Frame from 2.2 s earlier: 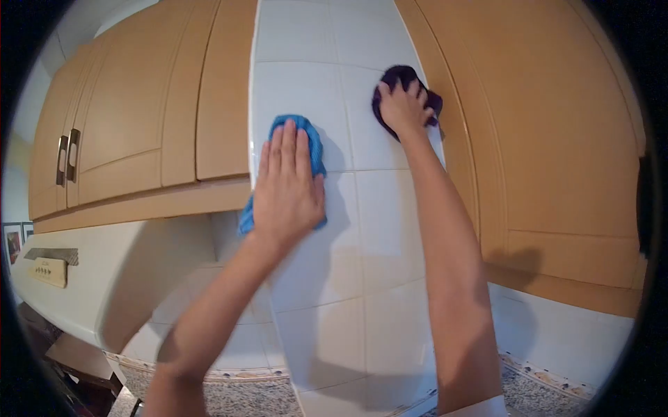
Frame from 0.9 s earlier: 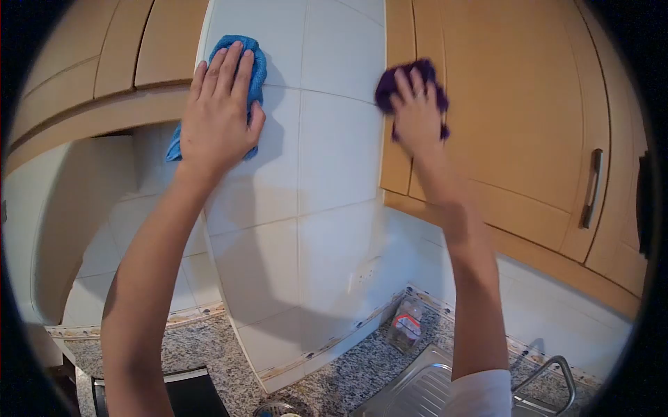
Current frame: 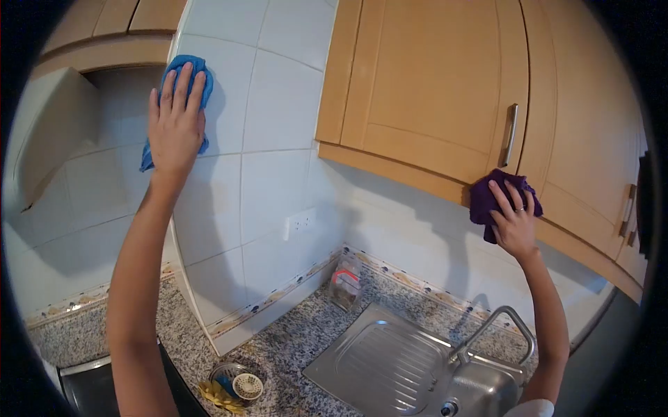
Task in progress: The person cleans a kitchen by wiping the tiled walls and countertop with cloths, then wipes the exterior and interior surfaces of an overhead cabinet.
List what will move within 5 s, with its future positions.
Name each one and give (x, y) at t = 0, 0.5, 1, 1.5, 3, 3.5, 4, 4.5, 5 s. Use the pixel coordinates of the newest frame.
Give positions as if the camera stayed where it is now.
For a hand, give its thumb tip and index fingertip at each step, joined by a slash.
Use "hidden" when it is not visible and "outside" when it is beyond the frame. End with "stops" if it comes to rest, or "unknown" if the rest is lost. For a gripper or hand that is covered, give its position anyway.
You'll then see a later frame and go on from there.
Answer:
blue cloth: (182, 104) (287, 132) (301, 99) (299, 205) (314, 175) (196, 227) (213, 256) (340, 328) (191, 295)
purple cloth: (501, 203) (498, 201) (508, 211) (512, 212) (517, 213) (402, 271) (278, 279) (329, 392) (329, 392)
left hand: (195, 107)/(202, 68) (299, 140)/(308, 119) (317, 97)/(324, 78) (308, 202)/(314, 184) (334, 174)/(335, 159) (198, 236)/(208, 207) (199, 240)/(201, 225) (321, 314)/(332, 306) (178, 305)/(170, 291)
right hand: (495, 219)/(496, 212) (492, 217)/(494, 212) (500, 223)/(504, 222) (501, 223)/(506, 223) (497, 219)/(506, 223) (404, 254)/(400, 249) (283, 261)/(280, 257) (370, 343)/(362, 325) (351, 390)/(341, 383)

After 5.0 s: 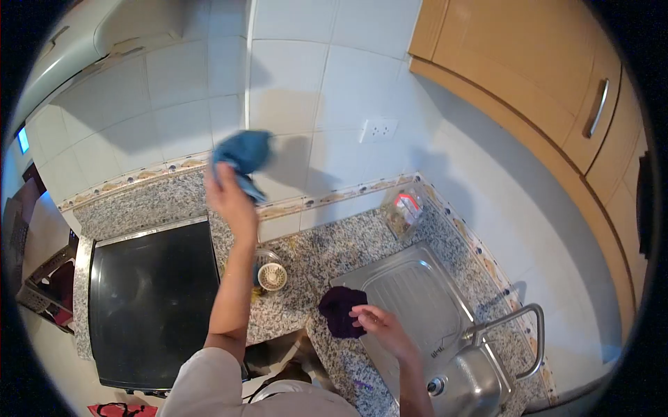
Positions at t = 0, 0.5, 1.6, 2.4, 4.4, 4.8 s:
blue cloth: (242, 160) (204, 207) (206, 217) hidden (265, 127) (266, 127)
purple cloth: (342, 311) (342, 311) (342, 311) (342, 311) (374, 168) (353, 171)
left hand: (226, 164)/(224, 153) (175, 200)/(179, 193) (175, 211)/(181, 204) unknown
right hand: (360, 312)/(356, 302) (246, 160)/(261, 127) (250, 122)/(240, 120) unknown

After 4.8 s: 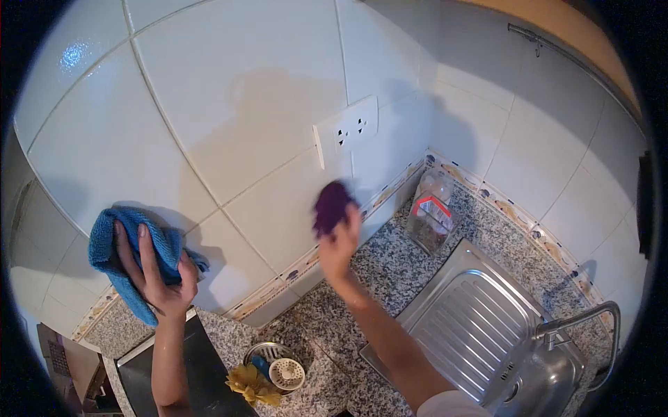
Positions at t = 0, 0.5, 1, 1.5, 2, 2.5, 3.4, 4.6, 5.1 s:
blue cloth: (134, 255) (134, 257) (135, 259) (139, 259) (139, 259) (148, 259) (172, 251) (178, 253) (166, 256)
purple cloth: (333, 208) (365, 183) (328, 215) (271, 266) (421, 136) (428, 101) (421, 22) (485, 26) (549, 80)
left hand: (172, 250)/(139, 220) (171, 253)/(139, 224) (171, 255)/(142, 226) (173, 257)/(143, 228) (172, 260)/(143, 233) (170, 267)/(141, 242) (183, 267)/(148, 244) (184, 267)/(145, 244) (171, 265)/(144, 243)
right hand: (318, 231)/(319, 219) (344, 188)/(358, 177) (310, 229)/(321, 208) (284, 281)/(273, 277) (425, 118)/(425, 117) (420, 83)/(419, 83) (406, 4)/outside (508, 3)/outside (580, 68)/(564, 41)

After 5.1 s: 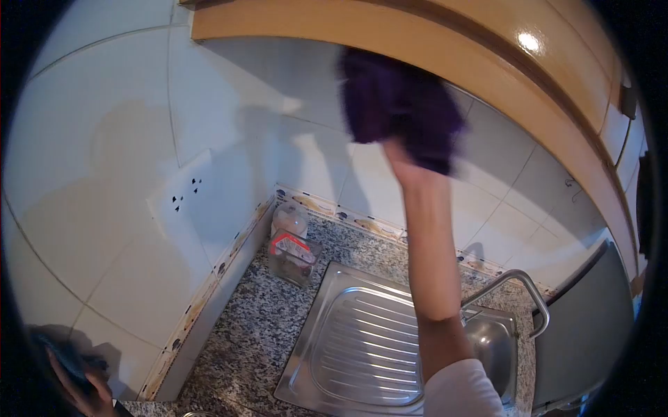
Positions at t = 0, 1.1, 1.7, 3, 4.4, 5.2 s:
blue cloth: (65, 354) hidden (317, 28) hidden outside outside
purple cloth: (401, 104) (514, 225) (578, 168) (600, 222) (577, 215) (591, 205)
right hand: (442, 88)/(425, 63) (535, 210)/(524, 181) (556, 174)/(564, 178) (586, 207)/(606, 220) (578, 195)/(599, 194) (586, 194)/(609, 191)

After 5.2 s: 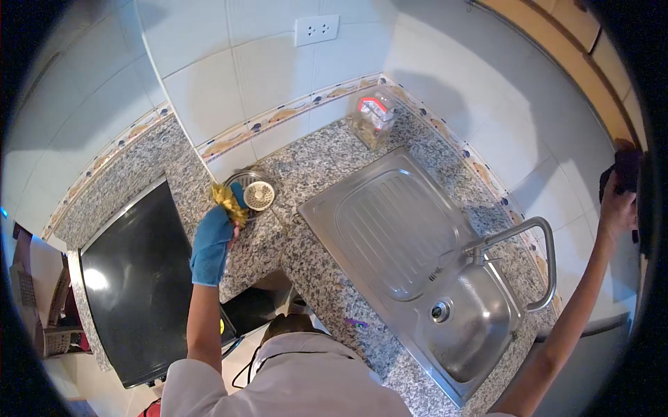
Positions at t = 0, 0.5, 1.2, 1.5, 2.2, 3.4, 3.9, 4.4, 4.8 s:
blue cloth: (211, 244) (297, 178) hidden hidden hidden hidden hidden hidden hidden
purple cloth: (622, 177) (626, 191) hidden hidden hidden hidden hidden hidden hidden
left hand: (228, 215)/(228, 213) (327, 159)/(324, 149) unknown

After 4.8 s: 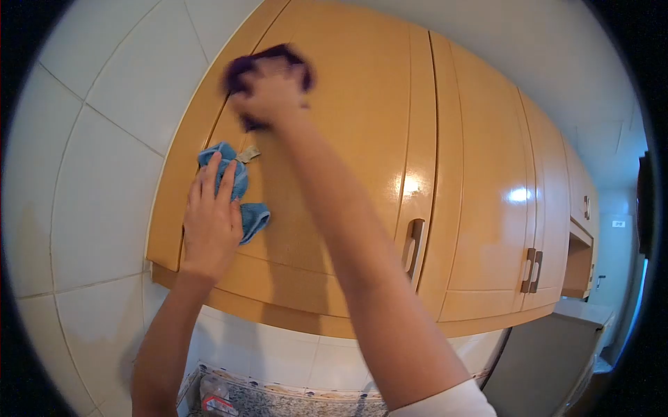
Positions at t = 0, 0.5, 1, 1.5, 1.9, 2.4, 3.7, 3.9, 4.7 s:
blue cloth: (231, 192) (214, 188) (212, 189) (193, 205) (194, 208) (180, 209) (312, 247) (399, 252) (405, 287)
purple cloth: (267, 83) (445, 121) (387, 77) (240, 74) (59, 183) (210, 131) (466, 254) (437, 268) (508, 291)
wooden cabinet door with metal handle: (324, 162) (324, 162) (324, 162) (324, 162) (324, 162) (324, 162) (324, 162) (324, 162) (302, 162)
left hand: (230, 197)/(231, 161) (211, 195)/(210, 160) (219, 202)/(210, 166) (201, 213)/(187, 179) (205, 216)/(187, 183) (182, 214)/(169, 184) (316, 255)/(327, 220) (399, 260)/(419, 225) (428, 257)/(403, 209)
right hand: (238, 97)/(245, 78) (431, 118)/(438, 103) (349, 65)/(374, 57) (216, 73)/(229, 58) (64, 211)/(63, 193) (194, 150)/(197, 137) (461, 261)/(454, 255) (418, 273)/(421, 264) (500, 290)/(503, 285)

